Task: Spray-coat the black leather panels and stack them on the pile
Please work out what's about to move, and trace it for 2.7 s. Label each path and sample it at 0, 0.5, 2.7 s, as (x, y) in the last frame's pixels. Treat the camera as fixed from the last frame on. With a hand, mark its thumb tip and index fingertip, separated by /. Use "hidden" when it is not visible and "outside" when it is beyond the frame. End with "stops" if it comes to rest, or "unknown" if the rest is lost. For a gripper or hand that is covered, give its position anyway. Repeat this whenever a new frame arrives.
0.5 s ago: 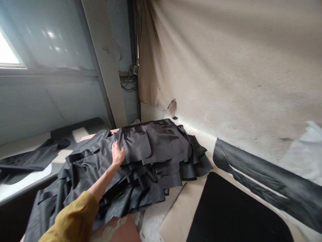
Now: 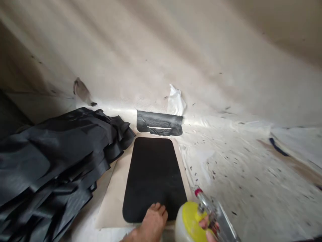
spray gun with yellow-lidded cup: hidden (212, 224) outside
left hand: (163, 229)/(166, 220) (170, 224)/(175, 217) outside/(177, 220)

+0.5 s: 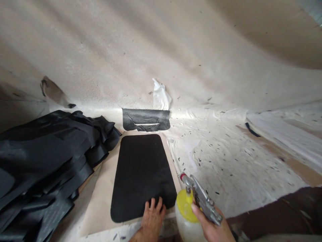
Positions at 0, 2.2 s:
spray gun with yellow-lidded cup: (194, 207) (208, 234)
left hand: (161, 215)/(166, 207) outside/(167, 210)
right hand: (194, 202)/(191, 200) (208, 231)/(204, 227)

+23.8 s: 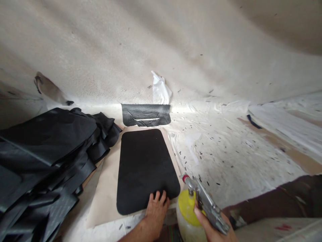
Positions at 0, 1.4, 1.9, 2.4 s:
spray gun with yellow-lidded cup: (196, 207) hidden hidden (209, 230)

